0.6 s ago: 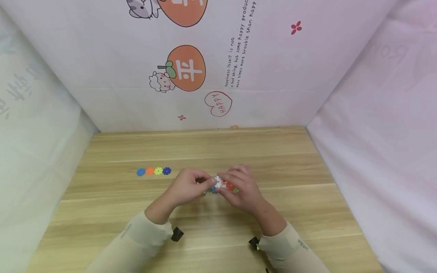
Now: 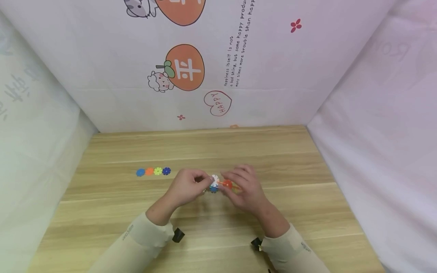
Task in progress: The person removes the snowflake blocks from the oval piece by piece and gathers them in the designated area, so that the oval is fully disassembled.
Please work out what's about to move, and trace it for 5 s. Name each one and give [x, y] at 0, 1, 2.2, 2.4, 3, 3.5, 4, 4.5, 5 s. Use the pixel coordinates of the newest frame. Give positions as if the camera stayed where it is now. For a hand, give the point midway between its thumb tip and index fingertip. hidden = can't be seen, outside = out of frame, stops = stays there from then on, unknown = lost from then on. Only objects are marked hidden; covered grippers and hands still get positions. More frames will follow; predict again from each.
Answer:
white snowflake block: [214, 180] [189, 167] [169, 178] [166, 180] stops
left hand: [217, 183] [192, 171] [170, 178] [168, 179] [166, 180] [165, 179] [170, 178] [185, 175] [200, 179]
right hand: [224, 182] [234, 182] [234, 183] [234, 183] [232, 183] [232, 183] [231, 183] stops

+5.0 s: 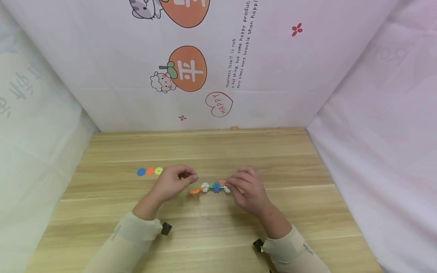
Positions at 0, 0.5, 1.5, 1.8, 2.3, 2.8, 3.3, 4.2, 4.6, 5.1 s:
orange snowflake block: [223, 182] [219, 183] [216, 186] [215, 186] [215, 184] [193, 169] [177, 171] [160, 175] [157, 178] [158, 179]
orange snowflake block: hidden hidden [222, 188] [221, 188] [222, 188] [231, 185] stops
left hand: [201, 179] [218, 184] [219, 188] [219, 188] [214, 182] [194, 171] [180, 173] [160, 174] [156, 177] [157, 179]
right hand: [229, 183] [226, 184] [223, 191] [224, 190] [226, 189] [232, 187] stops

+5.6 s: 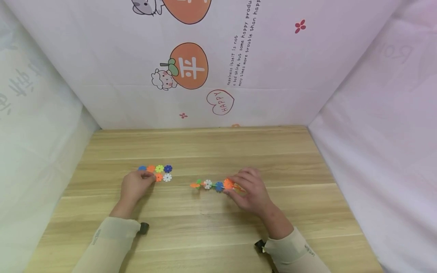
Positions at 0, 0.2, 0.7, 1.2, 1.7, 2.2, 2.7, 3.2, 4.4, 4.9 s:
multicolored snowflake block chain: [219, 187] [219, 187] [219, 187] [219, 188] [217, 188] [218, 191] [220, 192] [218, 190] [212, 192] [211, 192]
orange snowflake block: [228, 184] [228, 184] [227, 183] [227, 184] [223, 184] [222, 185] [220, 187] [217, 183] [212, 183] [206, 181]
left hand: [158, 177] [158, 177] [161, 175] [182, 177] [205, 180] [219, 185] [221, 188] [217, 185] [212, 185] [204, 180]
right hand: [230, 185] [230, 185] [229, 185] [228, 185] [225, 186] [223, 187] [221, 188] [225, 186] [224, 188] [227, 189]

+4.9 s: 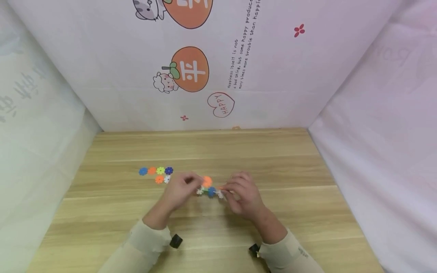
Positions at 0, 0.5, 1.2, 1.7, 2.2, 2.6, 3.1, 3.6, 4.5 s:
orange snowflake block: [207, 182] [181, 168] [161, 167] [154, 170] [150, 177] [149, 179] [151, 179] [151, 179] hidden
orange snowflake block: [221, 190] [232, 184] [231, 185] [230, 184] [230, 184] [230, 184] [229, 184] [229, 185] [226, 183]
left hand: [205, 181] [183, 170] [163, 167] [156, 169] [149, 176] [149, 179] [150, 179] [151, 177] [180, 172]
right hand: [228, 190] [238, 187] [237, 187] [236, 187] [235, 186] [235, 186] [234, 187] stops

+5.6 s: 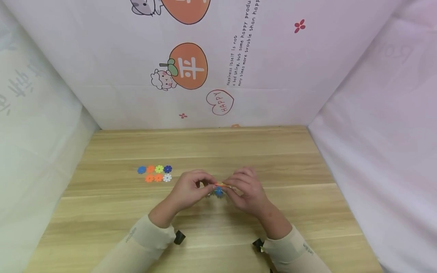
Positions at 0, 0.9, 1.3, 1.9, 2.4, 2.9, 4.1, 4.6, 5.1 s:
orange snowflake block: [219, 184] [212, 185] [192, 169] [172, 168] [157, 173] [145, 175] [140, 178] stops
left hand: [221, 186] [215, 186] [194, 171] [175, 170] [158, 171] [144, 175] [139, 178] [140, 178] [148, 173]

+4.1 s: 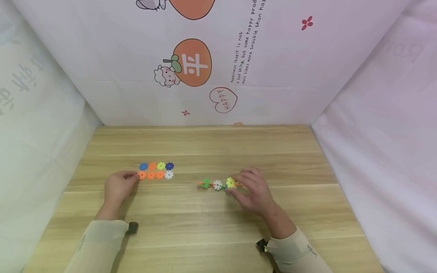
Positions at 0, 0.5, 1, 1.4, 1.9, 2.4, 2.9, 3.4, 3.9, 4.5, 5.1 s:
yellow snowflake block: [231, 182] [229, 182] [227, 183] [225, 184] [223, 185] [220, 187] [219, 188] [217, 186] [217, 186] [193, 171] [184, 177]
left hand: [141, 175] [142, 175] [150, 170] [175, 170] [203, 183] [216, 185] [222, 188] [219, 187] [219, 187] [196, 173] [186, 177]
right hand: [233, 185] [232, 183] [229, 184] [228, 185] [225, 187] [222, 189] [221, 189] [230, 187] [230, 189] [241, 185] [238, 185]

